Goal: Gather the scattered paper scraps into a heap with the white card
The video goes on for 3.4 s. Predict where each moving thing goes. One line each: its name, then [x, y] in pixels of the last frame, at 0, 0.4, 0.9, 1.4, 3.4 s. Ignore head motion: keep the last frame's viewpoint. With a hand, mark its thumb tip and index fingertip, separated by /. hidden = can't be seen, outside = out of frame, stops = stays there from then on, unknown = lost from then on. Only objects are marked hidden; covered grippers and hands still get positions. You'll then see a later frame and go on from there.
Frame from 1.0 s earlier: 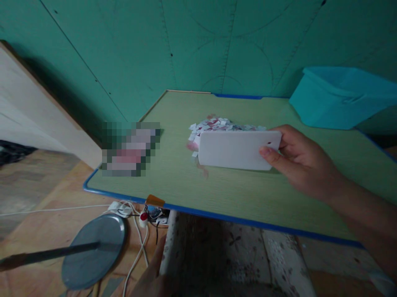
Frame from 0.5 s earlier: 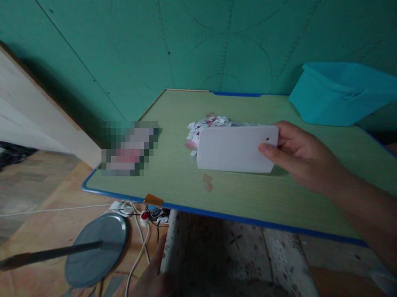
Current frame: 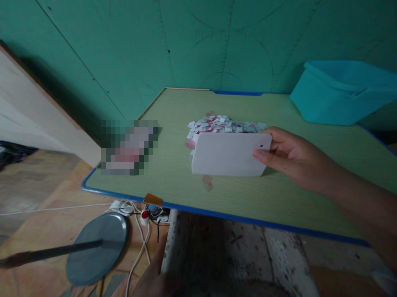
left hand: [173, 279]/[163, 251] [171, 277]/[167, 254] [168, 274]/[161, 236] [168, 275]/[162, 248] [171, 279]/[167, 238]

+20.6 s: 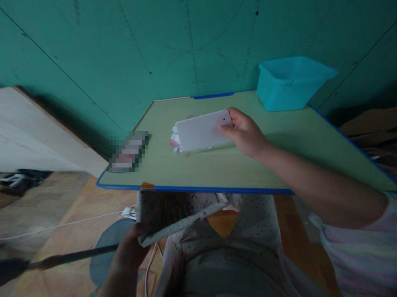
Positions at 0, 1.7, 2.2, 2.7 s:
white plastic card: [203, 131] [193, 131] [191, 135] [187, 138]
floral fabric storage box: [177, 214] hidden hidden [223, 224]
right hand: [221, 130]/[219, 124] [207, 129]/[208, 127] [207, 132]/[206, 128] [203, 137]/[201, 135]

